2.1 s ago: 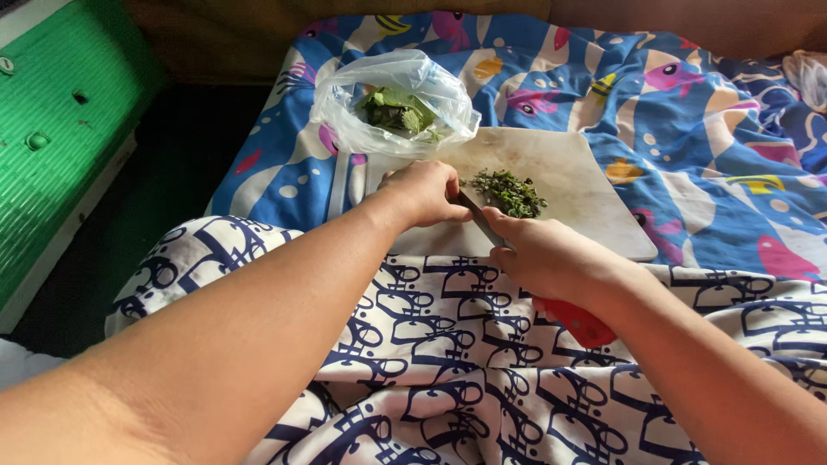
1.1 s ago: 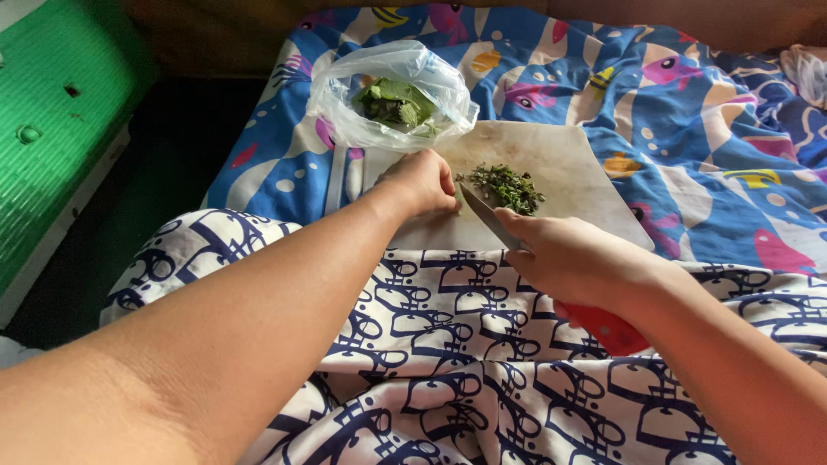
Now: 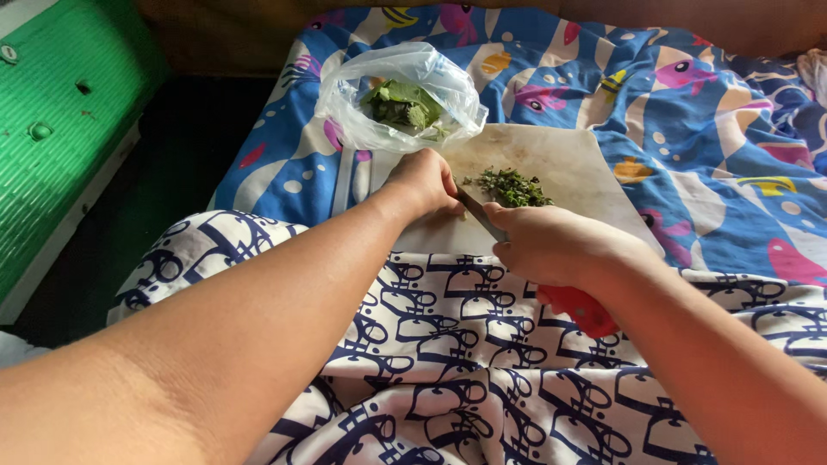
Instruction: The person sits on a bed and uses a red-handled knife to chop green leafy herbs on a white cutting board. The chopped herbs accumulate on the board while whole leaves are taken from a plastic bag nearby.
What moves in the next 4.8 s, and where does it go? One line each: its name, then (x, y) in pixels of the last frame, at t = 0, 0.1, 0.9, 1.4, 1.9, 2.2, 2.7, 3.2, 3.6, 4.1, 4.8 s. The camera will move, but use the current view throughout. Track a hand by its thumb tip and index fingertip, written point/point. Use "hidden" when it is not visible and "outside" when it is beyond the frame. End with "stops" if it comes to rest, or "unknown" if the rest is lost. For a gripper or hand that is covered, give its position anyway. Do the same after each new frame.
red-handled knife: (504, 240) (502, 239) (504, 242) (519, 253) (498, 244) (528, 260) (553, 249) (544, 255) (542, 254) (532, 255) (544, 255)
small green herb sprig: (460, 207) (459, 210) (458, 203) (459, 202) (454, 204) (459, 203) (466, 207) (471, 211) (479, 213) (475, 208) (474, 205)
left hand: (458, 213)/(451, 196) (456, 212)/(451, 197) (451, 210)/(447, 200) (446, 207)/(446, 197) (449, 208)/(446, 197) (450, 206)/(448, 191) (452, 211)/(465, 197) (461, 218)/(477, 201) (467, 218)/(472, 207) (467, 212)/(466, 204) (466, 208)/(464, 201)
right hand: (500, 249)/(488, 195) (497, 249)/(486, 198) (497, 254)/(486, 202) (517, 268)/(500, 225) (492, 256)/(482, 202) (512, 279)/(499, 221) (544, 265)/(533, 209) (530, 266)/(521, 218) (526, 268)/(520, 217) (521, 269)/(511, 218) (543, 270)/(520, 220)

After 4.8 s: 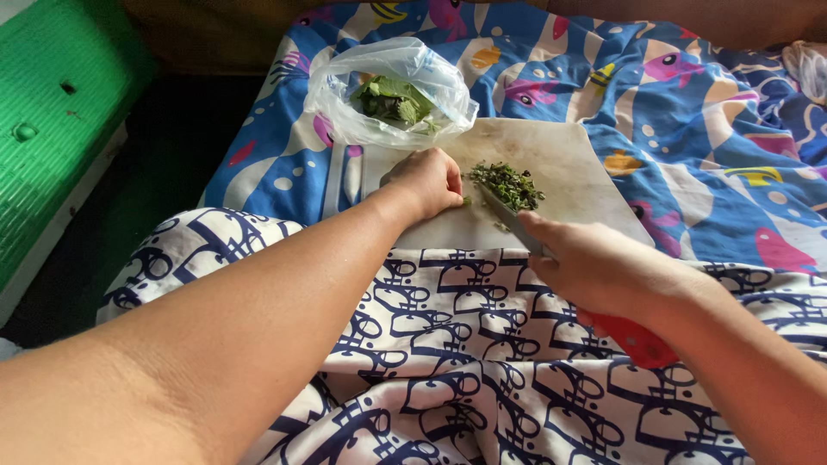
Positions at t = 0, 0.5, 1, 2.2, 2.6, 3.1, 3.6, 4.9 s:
red-handled knife: (536, 249) (510, 248) (508, 250) (508, 252) (500, 249) (502, 249) (519, 250) (506, 244)
left hand: (458, 204)/(456, 198) (456, 204)/(454, 197) (458, 206)/(455, 197) (451, 203)/(448, 197) (447, 200)/(445, 195) (441, 206)/(445, 195) (445, 198)/(448, 194) (426, 147)/(427, 144)
right hand: (535, 265)/(512, 216) (506, 262)/(490, 210) (498, 261)/(489, 207) (500, 262)/(490, 211) (494, 262)/(483, 209) (494, 261)/(485, 208) (504, 261)/(497, 214) (506, 258)/(488, 205)

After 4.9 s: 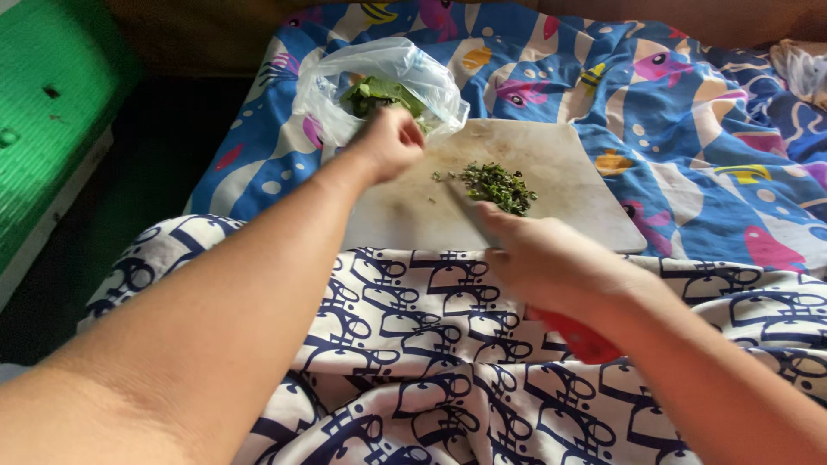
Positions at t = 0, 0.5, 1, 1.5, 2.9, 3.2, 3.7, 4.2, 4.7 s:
red-handled knife: (496, 244) (504, 242) (513, 248) (520, 246) (515, 244) (509, 245) (499, 252) (498, 245) (512, 263)
small green herb leaf: hidden hidden hidden (440, 173) (453, 208) stops
left hand: (417, 147)/(418, 143) (380, 131)/(364, 128) (389, 132)/(378, 134) (433, 156)/(431, 156) (448, 207)/(445, 196) (446, 212)/(445, 194) (447, 214)/(440, 202) (449, 212)/(440, 194) (445, 210)/(435, 199)
right hand: (496, 258)/(478, 204) (494, 254)/(493, 199) (503, 261)/(500, 209) (505, 256)/(504, 205) (497, 254)/(493, 208) (493, 254)/(486, 207) (487, 261)/(484, 216) (486, 254)/(477, 202) (503, 276)/(491, 241)

